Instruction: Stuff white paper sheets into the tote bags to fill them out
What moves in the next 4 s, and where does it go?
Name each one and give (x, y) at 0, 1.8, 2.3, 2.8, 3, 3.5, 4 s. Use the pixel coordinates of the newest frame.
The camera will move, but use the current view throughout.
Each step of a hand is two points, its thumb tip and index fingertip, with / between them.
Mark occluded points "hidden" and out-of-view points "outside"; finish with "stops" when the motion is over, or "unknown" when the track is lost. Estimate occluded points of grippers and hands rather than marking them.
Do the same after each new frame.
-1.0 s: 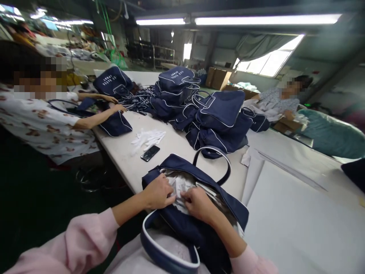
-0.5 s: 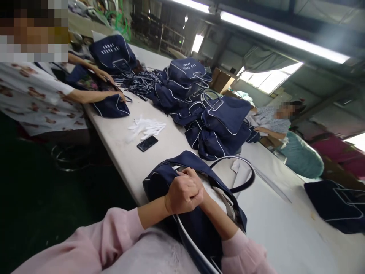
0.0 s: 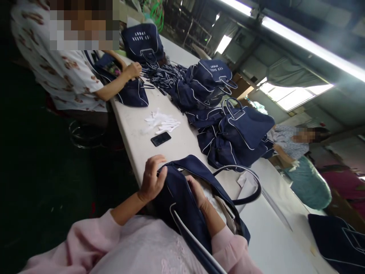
navy tote bag with white piping: (191, 209) (202, 212) (211, 207) (237, 238) (222, 221) (213, 205) (208, 204)
crumpled white stuffing paper: (212, 201) (210, 207) (211, 207) (237, 238) (241, 230) (208, 195) (204, 193)
right hand: (185, 172)/(178, 180) (238, 218)/(226, 203) (218, 243)/(211, 243) outside (224, 254)/(223, 246) (227, 240)/(227, 233) (225, 243)/(225, 233)

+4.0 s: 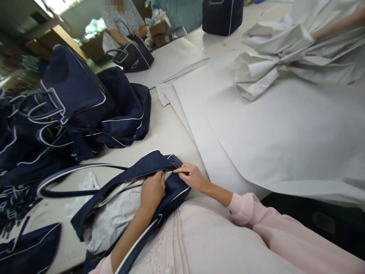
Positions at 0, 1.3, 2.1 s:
navy tote bag with white piping: (132, 205) (130, 216) (132, 216)
left hand: (162, 174)/(164, 174) (83, 251)/(87, 240) (80, 249)/(86, 238)
right hand: (179, 171)/(172, 171) (98, 209)/(84, 205) (99, 211)/(81, 209)

